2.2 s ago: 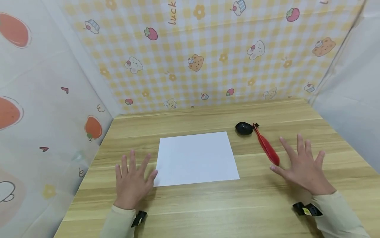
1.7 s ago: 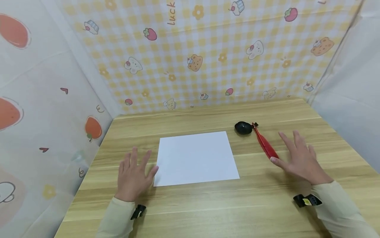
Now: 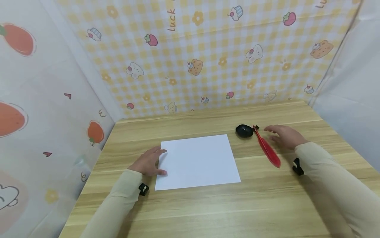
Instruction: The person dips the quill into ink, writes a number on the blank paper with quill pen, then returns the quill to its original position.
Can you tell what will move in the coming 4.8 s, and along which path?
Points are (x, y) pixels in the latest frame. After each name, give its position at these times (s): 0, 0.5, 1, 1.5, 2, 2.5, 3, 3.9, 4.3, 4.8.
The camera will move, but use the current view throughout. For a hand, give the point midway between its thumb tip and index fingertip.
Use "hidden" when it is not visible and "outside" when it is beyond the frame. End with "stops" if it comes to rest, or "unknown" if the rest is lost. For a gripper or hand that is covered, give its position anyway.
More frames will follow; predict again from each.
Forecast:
red feather quill pen: (267, 148) (267, 148) (267, 148) (267, 148) (268, 149) (269, 149) (268, 149) (262, 144) (258, 138) (261, 134)
right hand: (266, 135) (263, 135) (260, 136) (259, 137) (259, 137) (260, 138) (260, 138) (257, 133) (255, 130) (254, 128)

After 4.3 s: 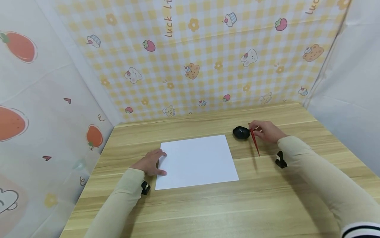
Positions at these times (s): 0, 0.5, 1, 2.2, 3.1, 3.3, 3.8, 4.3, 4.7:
red feather quill pen: (254, 139) (256, 135) (259, 130) (271, 119) (266, 119) (264, 119) (259, 118) stops
right hand: (251, 131) (250, 129) (249, 128) (250, 122) (246, 127) (245, 127) stops

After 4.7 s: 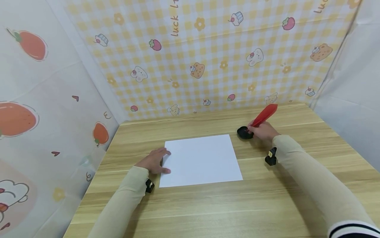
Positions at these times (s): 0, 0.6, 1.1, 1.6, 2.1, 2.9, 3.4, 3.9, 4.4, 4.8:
red feather quill pen: (262, 117) (258, 116) (250, 118) (239, 120) (230, 123) (220, 125) (214, 126) (212, 127) stops
right hand: (247, 128) (239, 126) (231, 127) (221, 129) (212, 132) (203, 135) (199, 135) stops

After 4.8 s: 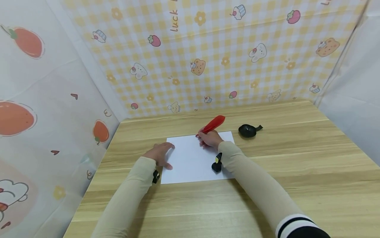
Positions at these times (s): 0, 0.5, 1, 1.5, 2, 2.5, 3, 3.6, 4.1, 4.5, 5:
red feather quill pen: (211, 126) (211, 126) (211, 126) (210, 126) (210, 126) (210, 128) (209, 128) (209, 129) (210, 131) (210, 133) (210, 136)
right hand: (197, 134) (197, 135) (197, 135) (197, 136) (196, 137) (196, 139) (196, 139) (196, 142) (196, 145) (196, 147) (196, 150)

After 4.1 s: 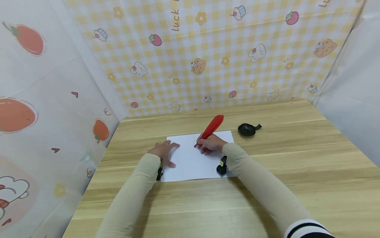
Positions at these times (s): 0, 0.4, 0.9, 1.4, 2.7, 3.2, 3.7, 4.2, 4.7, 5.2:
red feather quill pen: (210, 130) (210, 132) (210, 134) (211, 136) (212, 141) (212, 143) stops
right hand: (196, 143) (196, 146) (196, 149) (197, 151) (199, 159) (200, 163) (202, 165) (203, 168) stops

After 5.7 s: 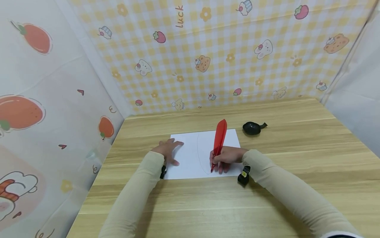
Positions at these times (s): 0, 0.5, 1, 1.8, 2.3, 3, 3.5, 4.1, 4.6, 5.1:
red feather quill pen: (219, 143) (219, 142) (220, 140) (221, 137) (221, 135) (220, 133) (220, 132) (218, 133) (216, 133) (213, 135)
right hand: (211, 165) (211, 163) (212, 161) (213, 157) (213, 154) (211, 151) (209, 149) (207, 149) (204, 149) (201, 151)

